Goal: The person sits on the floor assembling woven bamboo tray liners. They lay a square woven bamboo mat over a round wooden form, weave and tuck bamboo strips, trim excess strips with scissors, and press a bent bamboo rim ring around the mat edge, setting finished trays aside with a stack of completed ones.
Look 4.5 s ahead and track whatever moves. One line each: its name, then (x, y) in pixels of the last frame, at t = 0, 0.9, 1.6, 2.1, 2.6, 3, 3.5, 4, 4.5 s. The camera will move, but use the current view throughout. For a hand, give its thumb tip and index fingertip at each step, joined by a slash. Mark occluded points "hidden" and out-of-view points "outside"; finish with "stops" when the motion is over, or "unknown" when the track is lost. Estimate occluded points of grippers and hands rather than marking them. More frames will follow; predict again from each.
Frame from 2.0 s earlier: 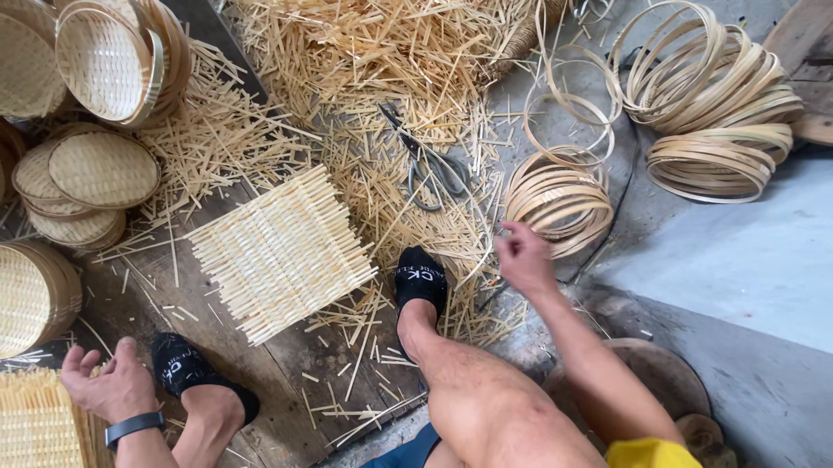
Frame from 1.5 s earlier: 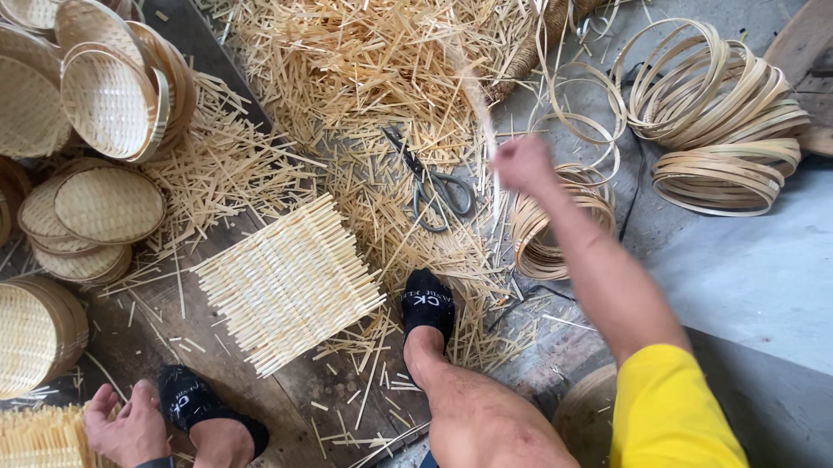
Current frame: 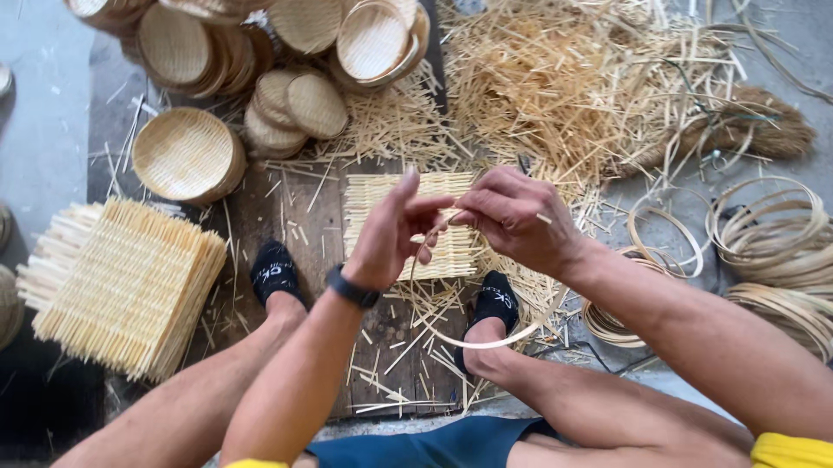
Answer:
square woven bamboo mat: (406, 224) (406, 224) (406, 224) (406, 224) (406, 224) (406, 224) (406, 224) (420, 211) (410, 227)
thin bamboo rim ring: (476, 276) (431, 230) (413, 226) (409, 233) stops
left hand: (409, 178)/(453, 211) (376, 175)/(383, 193) (366, 211)/(365, 211) (366, 230)/(358, 221) (365, 235)/(359, 232) (368, 232)/(362, 229) (366, 236)/(361, 231) (408, 195)/(407, 191) (404, 194)/(403, 198)
right hand: (459, 216)/(459, 201) (486, 177)/(489, 206) (455, 219)/(459, 213) (451, 225)/(453, 218) (450, 223)/(451, 215) (452, 224)/(455, 216) (445, 229)/(452, 218) (397, 267)/(389, 222) (420, 193)/(417, 195)

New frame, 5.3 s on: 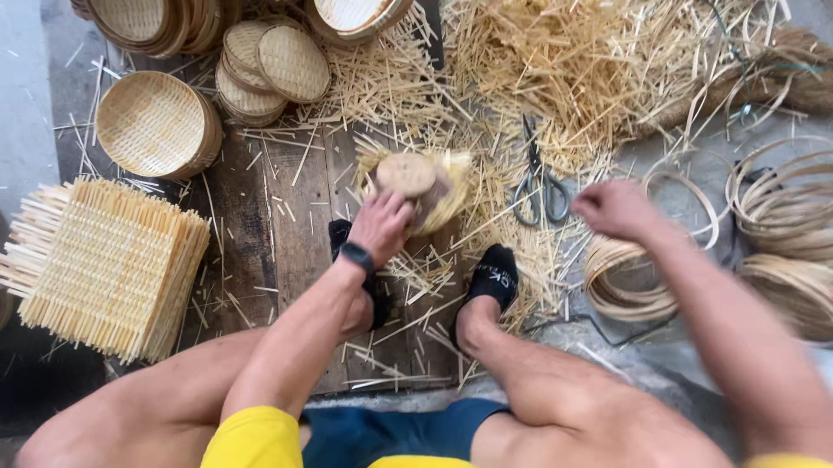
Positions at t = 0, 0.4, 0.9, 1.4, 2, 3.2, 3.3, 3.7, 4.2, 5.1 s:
square woven bamboo mat: (440, 192) (442, 177) (455, 215) (447, 222) (437, 235) (364, 208) (364, 208) (360, 201) (359, 221) (373, 174)
thin bamboo rim ring: (419, 195) (401, 198) (411, 206) stops
round wooden form: (409, 186) (402, 195) (414, 206) (413, 207) (412, 208) stops
large metal scissors: (535, 175) (534, 173) (529, 227) (477, 204) (479, 198) (470, 196) (472, 194) (474, 193) stops
left hand: (407, 220)/(408, 212) (438, 206)/(384, 168) (430, 234)/(428, 177) (437, 225)/(408, 177) (429, 239)/(422, 184) (431, 231)/(408, 178) (436, 229)/(408, 178) (425, 237)/(420, 184) (434, 236)/(410, 178) (431, 242)/(424, 187)
right hand: (573, 207)/(576, 204) (525, 213)/(545, 198) (514, 242)/(530, 254) (494, 213)/(511, 213) (496, 206)/(511, 202) (495, 207)/(501, 202) (496, 204)/(501, 198) (496, 197)/(505, 195) (486, 207)/(508, 200) (487, 204)/(507, 190)

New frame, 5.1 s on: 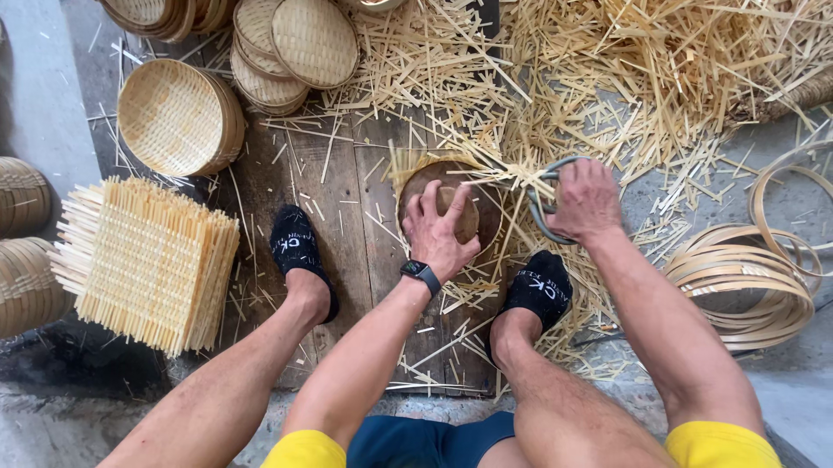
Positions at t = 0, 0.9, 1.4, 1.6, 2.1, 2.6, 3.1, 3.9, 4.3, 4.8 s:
thin bamboo rim ring: (450, 211) (455, 215) (454, 217) (453, 217) (450, 220) (463, 226) (466, 232) (463, 228) (469, 214) (457, 221)
round wooden form: (452, 213) (455, 215) (455, 217) (455, 218) (454, 220) (462, 229) (463, 236) (459, 228) (466, 213) (465, 222)
large metal scissors: (536, 186) (534, 188) (528, 185) (531, 190) (532, 186) (615, 159) stops
left hand: (476, 245)/(470, 184) (473, 244)/(468, 180) (458, 256)/(483, 198) (463, 257)/(478, 192) (455, 260)/(479, 199) (454, 181)/(436, 161) (472, 181)/(463, 176) (420, 213)/(411, 215) (441, 245)/(444, 243) (417, 227)/(418, 207)
right hand: (546, 198)/(573, 183) (548, 197)/(568, 185) (554, 199)/(562, 184) (556, 192)/(573, 194) (552, 193)/(572, 200) (566, 209)/(580, 194) (504, 216)/(512, 217) (508, 233)/(511, 235) (500, 245)/(498, 243) (489, 248)/(530, 187)

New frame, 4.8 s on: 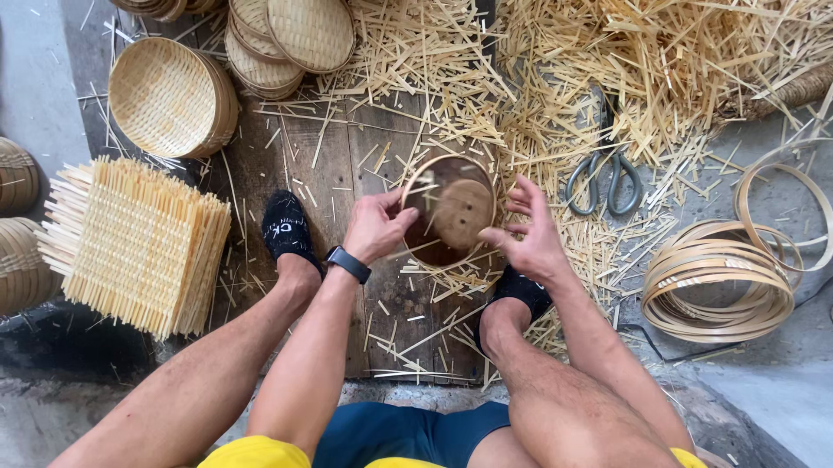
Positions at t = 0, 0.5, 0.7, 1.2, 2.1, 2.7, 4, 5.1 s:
square woven bamboo mat: hidden (484, 175) (483, 173) (481, 165) (405, 169) (153, 76) (159, 94) (159, 94)
thin bamboo rim ring: (449, 211) (477, 186) (476, 184) (478, 172) (406, 170) (153, 76) (159, 94) (159, 94)
round wooden form: (457, 212) (489, 201) (488, 200) (490, 196) (526, 214) (484, 198) (450, 165) hidden
square woven bamboo mat: (133, 247) (133, 247) (133, 247) (133, 247) (133, 247) (133, 247) (124, 226) (443, 185)
left hand: (409, 216)/(411, 196) (452, 215)/(443, 187) (451, 212)/(443, 184) (457, 183)/(452, 164) (443, 213)/(446, 187) (201, 132)/(201, 112) (162, 245)/(145, 222) (394, 188)/(386, 176)
right hand: (480, 236)/(522, 178) (473, 219)/(508, 187) (473, 218)/(509, 185) (467, 210)/(502, 184) (571, 218)/(546, 216) (550, 192)/(521, 200) (488, 205)/(475, 219) (489, 191)/(497, 181)

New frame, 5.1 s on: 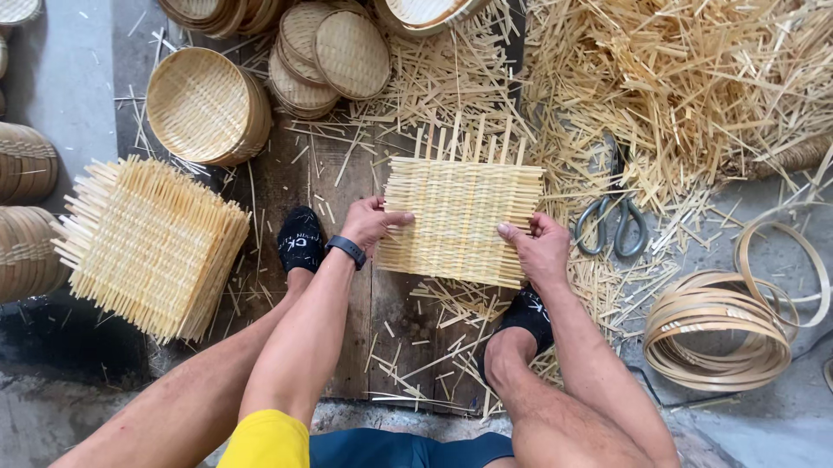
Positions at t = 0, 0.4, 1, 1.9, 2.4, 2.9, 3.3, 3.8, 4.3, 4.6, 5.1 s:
thin bamboo rim ring: (784, 270) (784, 270) (795, 297) (529, 371) (516, 410) (481, 255) (469, 276) (463, 227) stops
left hand: (410, 215)/(403, 203) (407, 221)/(391, 201) (354, 214)/(313, 188) (488, 229)/(498, 242) (436, 206)/(438, 269) (370, 173)/(396, 183) (430, 179)/(414, 202) (414, 196)/(409, 190) (412, 203)/(406, 196) stops
right hand: (502, 227)/(510, 218) (500, 230)/(516, 217) (761, 309)/(780, 306) (542, 292)/(550, 244) (460, 269)/(468, 268) (588, 191)/(546, 206) (536, 198)/(538, 232) (518, 214)/(526, 206) stops

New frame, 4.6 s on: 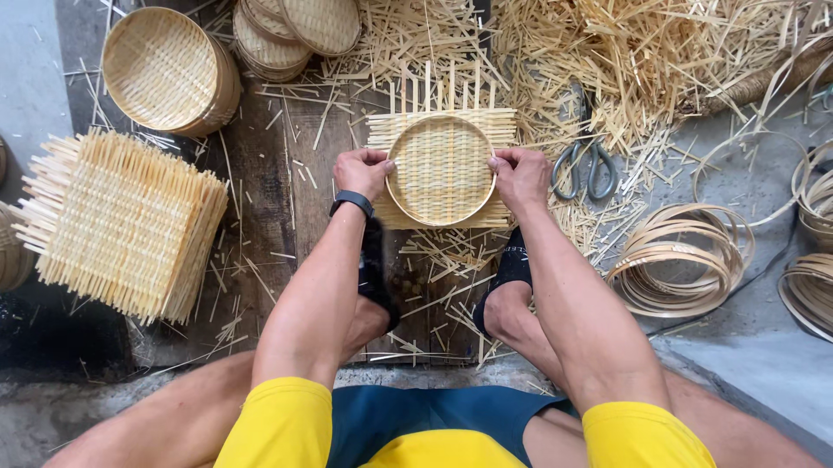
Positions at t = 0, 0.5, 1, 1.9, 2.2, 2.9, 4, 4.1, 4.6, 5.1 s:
round wooden form: hidden hidden hidden hidden hidden hidden (446, 159) (439, 164) (460, 179) (458, 183)
large metal scissors: (584, 146) (584, 146) (584, 146) (584, 146) (584, 146) (584, 146) (576, 195) (576, 220) (518, 193) (531, 181)
square woven bamboo mat: (441, 169) (441, 169) (447, 166) (445, 165) (443, 169) (446, 175) (452, 104) (449, 106) (466, 124) (460, 123)
thin bamboo rim ring: (441, 169) (445, 172) (446, 180) (447, 178) (444, 179) (445, 173) (441, 159) (435, 164) (456, 180) (453, 182)
left hand: (390, 163)/(383, 157) (394, 166)/(388, 162) (420, 134)/(419, 120) (439, 124)/(440, 127) (444, 117)/(437, 131) (453, 137)/(424, 133) (464, 197)/(451, 124) (462, 192)/(444, 121) (492, 198)/(447, 142) (476, 212)/(466, 143)
right hand: (493, 159)/(497, 154) (495, 165)/(498, 157) (434, 213)/(440, 152) (456, 126)/(453, 126) (456, 121)/(453, 131) (763, 214)/(770, 203) (557, 230)/(573, 225) (558, 245)/(580, 254) (526, 214)/(552, 209) (544, 193)/(557, 189)

